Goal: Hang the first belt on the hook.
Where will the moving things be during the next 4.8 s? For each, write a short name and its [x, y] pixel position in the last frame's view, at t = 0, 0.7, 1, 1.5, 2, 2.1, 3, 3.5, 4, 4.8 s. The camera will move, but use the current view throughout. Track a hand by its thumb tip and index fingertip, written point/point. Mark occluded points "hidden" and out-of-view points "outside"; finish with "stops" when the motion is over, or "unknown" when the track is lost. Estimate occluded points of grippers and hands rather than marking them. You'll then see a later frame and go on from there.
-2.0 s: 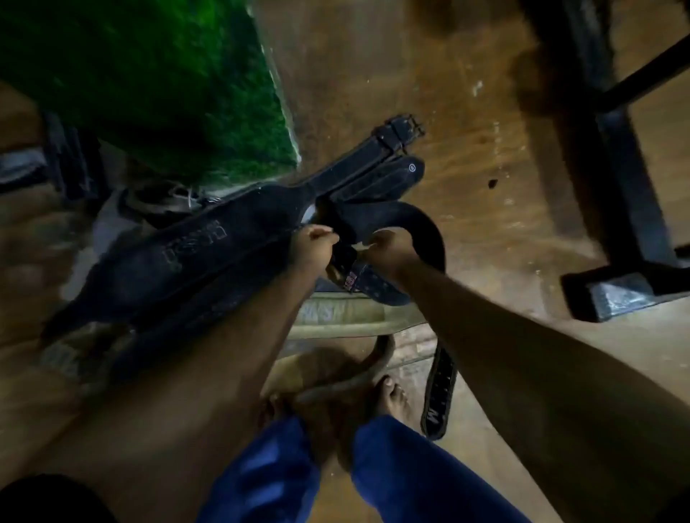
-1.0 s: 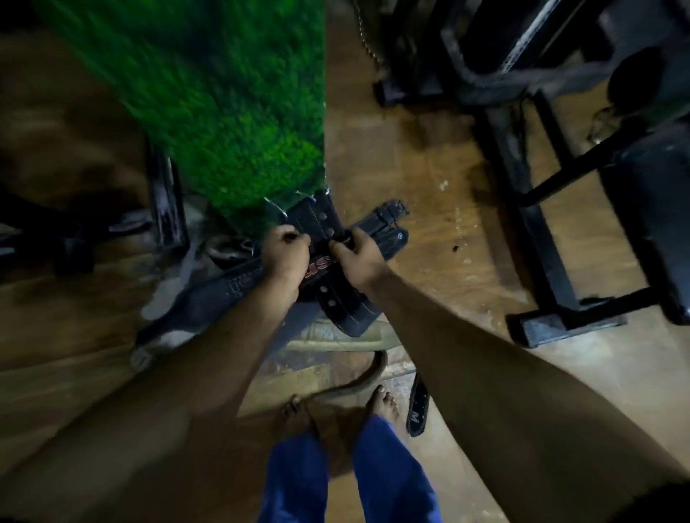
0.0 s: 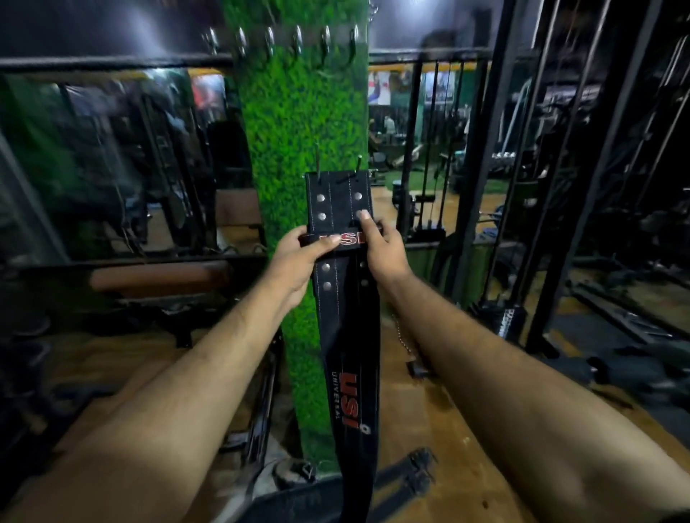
wide black belt with red USI logo: [351, 361] [327, 279] [318, 264] [325, 242] [330, 251] [331, 250] [305, 252] [315, 244] [306, 263] [327, 263]
left hand: [339, 245]/[331, 234] [311, 132]/[290, 146] [299, 132]/[284, 147] [301, 114]/[292, 122] [297, 127]/[289, 134] [294, 129]/[290, 133] [294, 229]/[299, 243] [296, 217]/[293, 239] [282, 174]/[295, 189] [269, 143]/[289, 158]
right hand: [361, 216]/[355, 227] [319, 167]/[322, 166] [320, 208]/[317, 215] [312, 167]/[313, 168] [327, 265]/[337, 271] [328, 229]/[332, 243] [324, 132]/[329, 138] [324, 132]/[330, 139] [309, 133]/[314, 142] [313, 149]/[319, 151]

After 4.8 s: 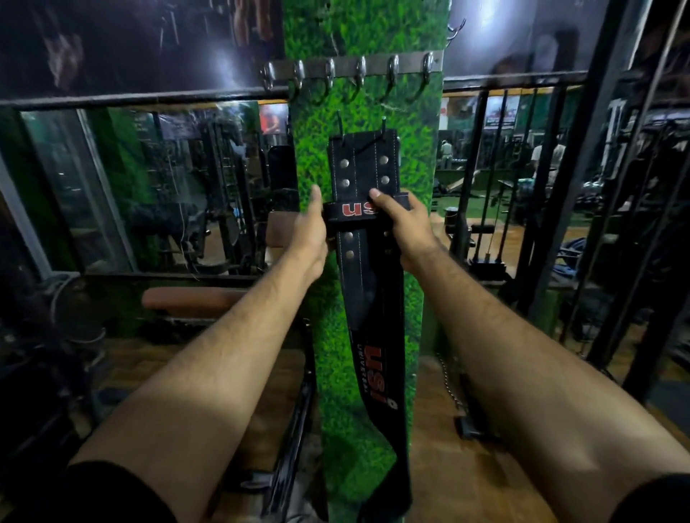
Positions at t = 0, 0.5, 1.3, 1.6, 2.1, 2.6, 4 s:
wide black belt with red USI logo: [375, 334] [374, 315] [417, 277] [425, 265] [418, 268] [402, 281] [412, 362]
left hand: [318, 187]/[340, 203] [351, 158]/[359, 163] [397, 90]/[408, 98] [401, 88]/[412, 97] [409, 141]/[421, 145] [400, 239]/[397, 249] [390, 442]/[384, 443]
right hand: [369, 196]/[376, 198] [384, 154]/[383, 164] [447, 99]/[442, 121] [449, 95]/[448, 110] [448, 148]/[437, 157] [417, 254]/[414, 250] [411, 438]/[423, 441]

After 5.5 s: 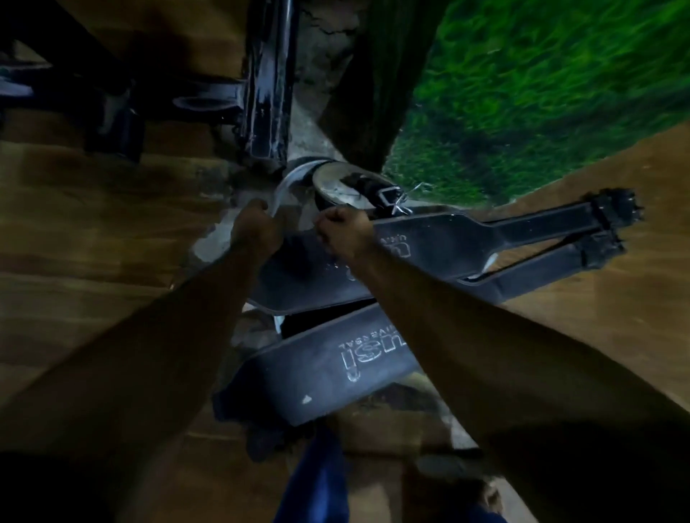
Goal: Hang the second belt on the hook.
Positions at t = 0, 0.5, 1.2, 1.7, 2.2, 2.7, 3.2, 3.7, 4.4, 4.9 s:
black white-stitched belt with red lettering: [296, 321] [275, 195] [166, 148] hidden hidden hidden hidden hidden hidden hidden
left hand: [282, 213]/[269, 223] [268, 213]/[262, 215] [198, 188]/[205, 162] unknown
right hand: [313, 221]/[314, 229] [284, 193]/[287, 199] [242, 122]/[235, 89] unknown

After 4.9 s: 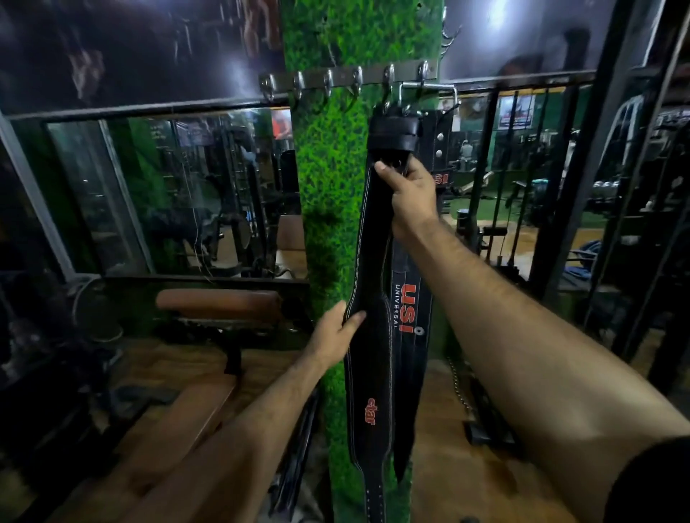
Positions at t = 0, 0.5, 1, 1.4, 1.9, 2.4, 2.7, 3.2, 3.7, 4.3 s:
black white-stitched belt with red lettering: [371, 340] [351, 350] [337, 314] [317, 306] [309, 297] [321, 309] [350, 293] [387, 291] [368, 288] [351, 276]
left hand: [367, 307]/[352, 307] [369, 181]/[364, 199] [315, 156]/[315, 160] [307, 166]/[306, 169] [298, 157]/[297, 156] [340, 170]/[342, 157] [349, 136]/[350, 141] [361, 105]/[360, 135] [364, 116]/[370, 123] [372, 100]/[369, 122]
right hand: [375, 173]/[380, 162] [364, 164]/[365, 165] [332, 254]/[334, 259] [312, 243]/[323, 254] [308, 309]/[334, 303] [350, 148]/[349, 157] [373, 146]/[371, 141] [383, 143]/[382, 135] [374, 121]/[394, 122] [388, 109]/[395, 115]

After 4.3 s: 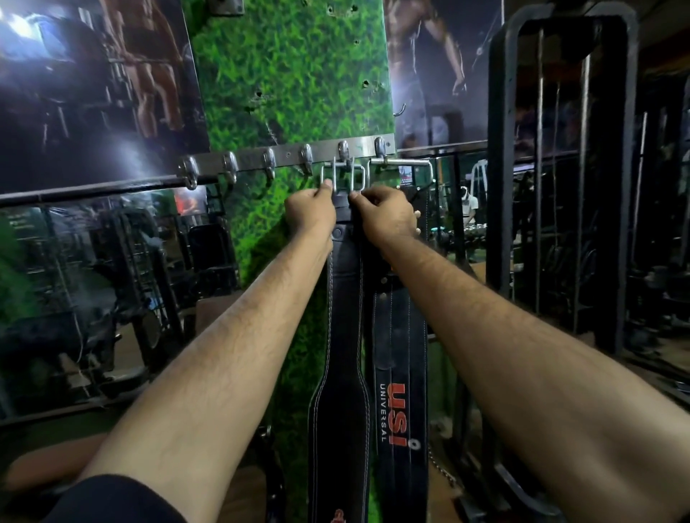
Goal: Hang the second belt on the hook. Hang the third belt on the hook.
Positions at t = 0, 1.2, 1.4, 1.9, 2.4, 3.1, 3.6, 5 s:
black white-stitched belt with red lettering: [341, 404] [372, 405] [371, 414] [389, 511] [382, 433] stops
left hand: [327, 179]/[330, 204] [362, 412]/[359, 418] [369, 469]/[366, 471] outside outside outside outside outside
right hand: [352, 188]/[357, 193] [377, 416]/[379, 418] [373, 473]/[374, 467] outside outside outside outside outside

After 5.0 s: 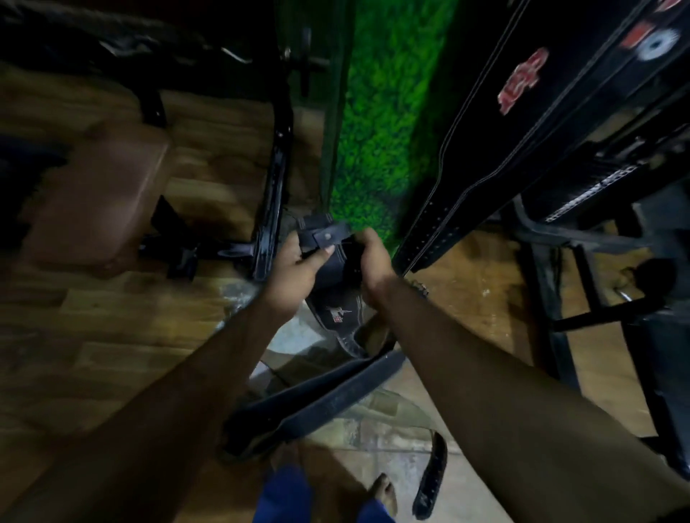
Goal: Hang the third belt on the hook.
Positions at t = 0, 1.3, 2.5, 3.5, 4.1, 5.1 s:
dark leather belt with star emblem: [334, 297] [443, 251] outside outside outside outside

